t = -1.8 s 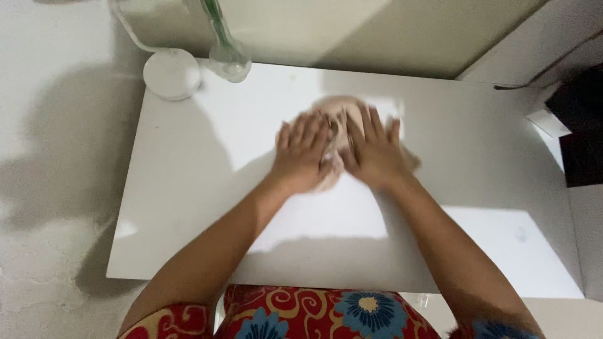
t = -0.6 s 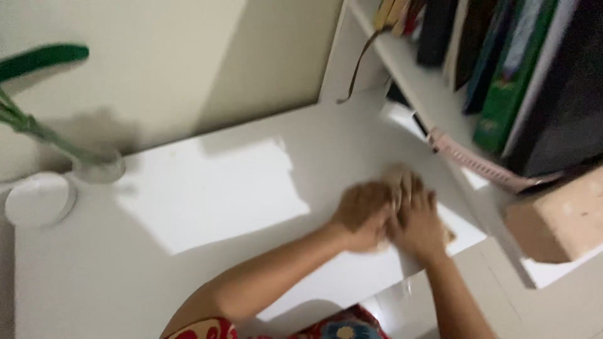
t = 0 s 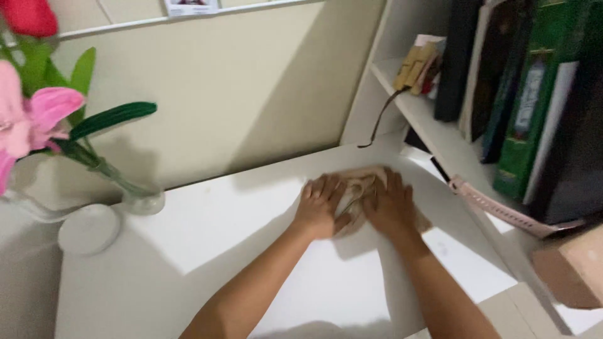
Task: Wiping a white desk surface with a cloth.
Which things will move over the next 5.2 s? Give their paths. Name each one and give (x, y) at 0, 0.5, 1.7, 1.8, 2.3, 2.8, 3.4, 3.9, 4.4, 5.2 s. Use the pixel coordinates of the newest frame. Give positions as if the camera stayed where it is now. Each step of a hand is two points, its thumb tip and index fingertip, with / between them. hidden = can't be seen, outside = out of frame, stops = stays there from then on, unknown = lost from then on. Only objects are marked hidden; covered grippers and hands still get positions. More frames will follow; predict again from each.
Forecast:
beige cloth: (360, 198) (250, 204) (143, 291) (107, 295) (152, 281) (257, 214) (301, 201) (346, 226) (302, 236) (203, 201)
left hand: (354, 208)/(346, 172) (245, 225)/(228, 196) (155, 316)/(126, 293) (114, 315)/(78, 296) (170, 323)/(135, 292) (255, 251)/(247, 217) (298, 234)/(290, 199) (338, 274)/(328, 236) (310, 279)/(286, 223) (234, 237)/(194, 198)
right hand: (368, 195)/(376, 171) (255, 207)/(256, 187) (140, 306)/(132, 281) (109, 313)/(93, 289) (151, 290)/(133, 265) (252, 227)/(254, 194) (299, 204)/(304, 173) (346, 236)/(348, 202) (293, 241)/(297, 207) (200, 206)/(202, 182)

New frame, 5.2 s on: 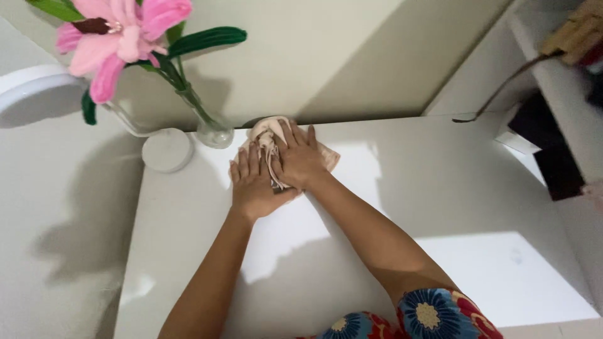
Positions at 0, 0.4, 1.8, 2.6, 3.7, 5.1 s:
beige cloth: (279, 153) (450, 193) (366, 236) (419, 270) (447, 166) (273, 163)
left hand: (303, 195)/(271, 147) (451, 245)/(447, 171) (359, 303)/(348, 224) (399, 331)/(402, 247) (449, 208)/(434, 139) (301, 209)/(265, 156)
right hand: (276, 156)/(279, 133) (439, 184)/(450, 174) (357, 250)/(366, 206) (415, 278)/(432, 242) (432, 162)/(453, 144) (269, 169)/(266, 140)

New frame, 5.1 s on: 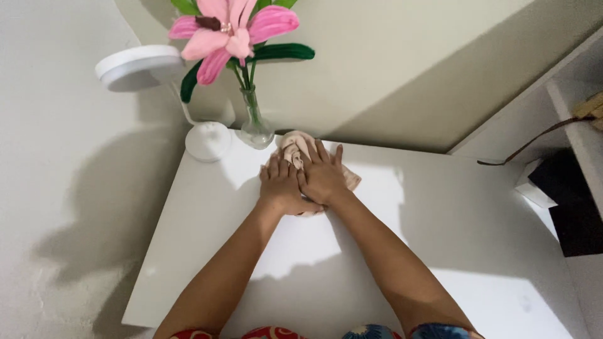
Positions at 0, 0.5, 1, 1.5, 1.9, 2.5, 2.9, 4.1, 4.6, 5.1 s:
beige cloth: (303, 169) (299, 175) (309, 174) (400, 186) (450, 194) (381, 172) (317, 188) (203, 232) (368, 192) (399, 193)
left hand: (323, 216)/(297, 162) (320, 221)/(294, 171) (330, 225)/(305, 169) (396, 233)/(391, 173) (439, 229)/(443, 174) (383, 214)/(376, 160) (334, 235)/(312, 181) (235, 281)/(196, 228) (354, 249)/(351, 181) (402, 245)/(388, 181)
right hand: (299, 174)/(300, 148) (297, 176)/(297, 157) (306, 175)/(310, 152) (392, 188)/(403, 167) (443, 185)/(458, 171) (371, 173)/(389, 149) (306, 192)/(314, 169) (203, 258)/(200, 213) (362, 205)/(380, 181) (386, 196)/(394, 175)

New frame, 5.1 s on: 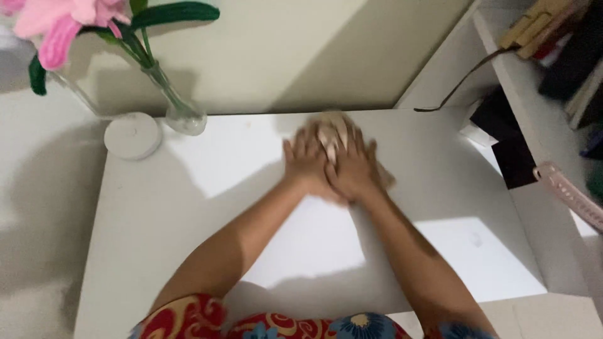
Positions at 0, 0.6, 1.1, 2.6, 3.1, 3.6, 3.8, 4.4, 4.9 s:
beige cloth: (337, 153) (333, 135) (365, 137) (452, 168) (316, 164) (257, 164) (241, 155) (251, 189) (262, 225)
left hand: (343, 207)/(325, 141) (343, 187)/(318, 117) (368, 185)/(358, 117) (441, 216)/(454, 150) (325, 218)/(302, 158) (282, 223)/(251, 163) (271, 202)/(232, 147) (276, 245)/(241, 183) (254, 265)/(236, 201)
right hand: (325, 158)/(332, 133) (328, 143)/(339, 116) (356, 139)/(366, 115) (446, 158)/(460, 142) (306, 172)/(314, 140) (244, 181)/(246, 145) (237, 169)/(240, 147) (244, 201)/(241, 164) (258, 248)/(256, 204)

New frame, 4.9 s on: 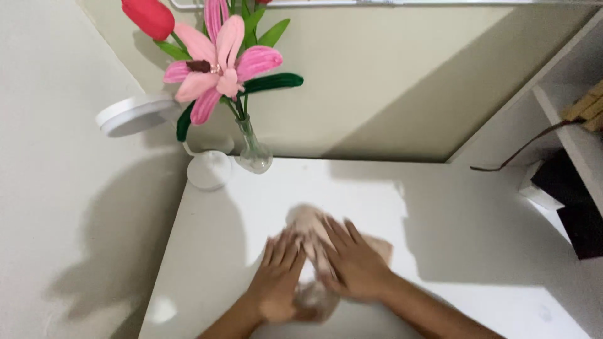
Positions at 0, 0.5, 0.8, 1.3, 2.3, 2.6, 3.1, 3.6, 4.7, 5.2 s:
beige cloth: (320, 254) (316, 213) (324, 193) (312, 207) (315, 237) (317, 246) (321, 257) (304, 249) (290, 257) (203, 267)
left hand: (309, 293)/(299, 230) (342, 261)/(327, 223) (297, 215)/(287, 187) (296, 230)/(286, 202) (310, 261)/(303, 235) (306, 275)/(295, 242) (313, 288)/(304, 250) (301, 297)/(295, 252) (286, 332)/(280, 278) (231, 328)/(209, 289)
right hand: (317, 275)/(317, 234) (291, 219)/(306, 200) (318, 204)/(327, 180) (303, 214)/(313, 183) (305, 246)/(313, 215) (311, 250)/(313, 216) (318, 263)/(310, 228) (295, 243)/(291, 212) (292, 250)/(288, 217) (206, 270)/(193, 238)

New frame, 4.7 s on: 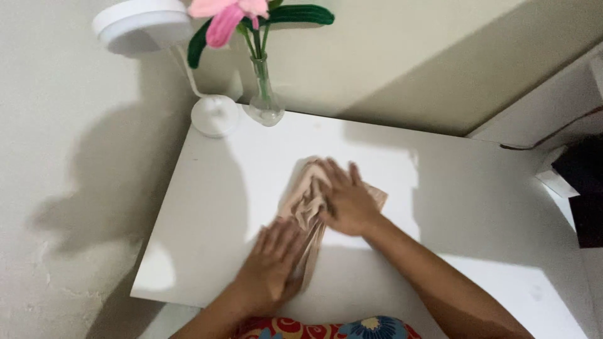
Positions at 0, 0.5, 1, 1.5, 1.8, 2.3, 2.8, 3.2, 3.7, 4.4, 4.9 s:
beige cloth: (313, 212) (222, 210) (429, 246) (399, 267) (546, 294) (502, 206) (493, 203) (396, 167) (471, 188) (464, 196) (500, 189)
left hand: (304, 282)/(301, 231) (248, 272)/(227, 233) (400, 299)/(413, 251) (396, 313)/(390, 237) (509, 337)/(533, 277) (491, 258)/(489, 196) (479, 253)/(474, 194) (409, 228)/(390, 181) (457, 247)/(449, 194) (459, 250)/(449, 201) (495, 238)/(485, 184)
right hand: (315, 205)/(312, 171) (225, 213)/(212, 180) (420, 251)/(431, 216) (388, 289)/(398, 254) (533, 296)/(573, 286) (498, 203)/(519, 183) (493, 199)/(512, 183) (374, 164)/(376, 153) (451, 170)/(470, 153) (446, 183)/(453, 167) (492, 169)/(521, 161)

